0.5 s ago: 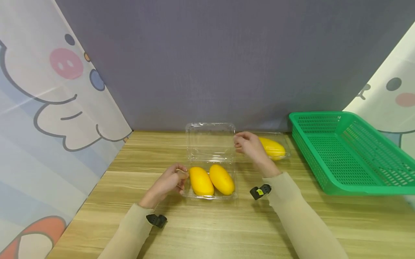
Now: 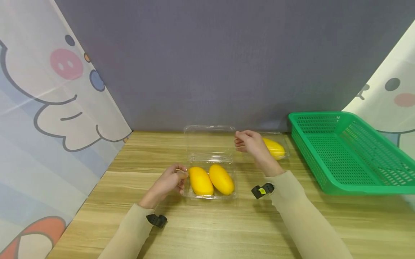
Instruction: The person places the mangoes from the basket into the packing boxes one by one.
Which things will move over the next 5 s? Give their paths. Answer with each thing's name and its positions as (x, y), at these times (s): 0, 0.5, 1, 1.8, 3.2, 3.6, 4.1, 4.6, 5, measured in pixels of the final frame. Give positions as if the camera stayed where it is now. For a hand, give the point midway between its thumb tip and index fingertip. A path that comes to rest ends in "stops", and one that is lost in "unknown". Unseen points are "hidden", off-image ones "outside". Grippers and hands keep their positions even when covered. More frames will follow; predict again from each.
clear plastic clamshell box with two mangoes: (211, 165) (210, 166) (211, 167) (211, 172) (211, 179) stops
right hand: (236, 135) (237, 137) (236, 143) (238, 158) (236, 176) (235, 179) (236, 180) (235, 179) (236, 183)

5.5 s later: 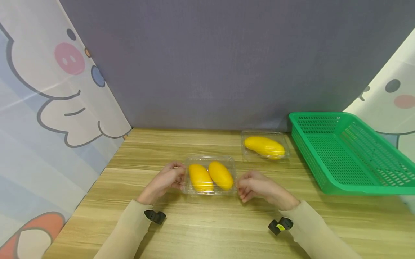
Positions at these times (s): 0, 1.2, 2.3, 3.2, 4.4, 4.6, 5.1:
clear plastic clamshell box with two mangoes: (210, 176) (210, 174) (210, 171) (211, 167) (211, 166) (211, 165) (212, 160)
right hand: (237, 191) (234, 198) (232, 192) (233, 187) (232, 185) (232, 183) (232, 177)

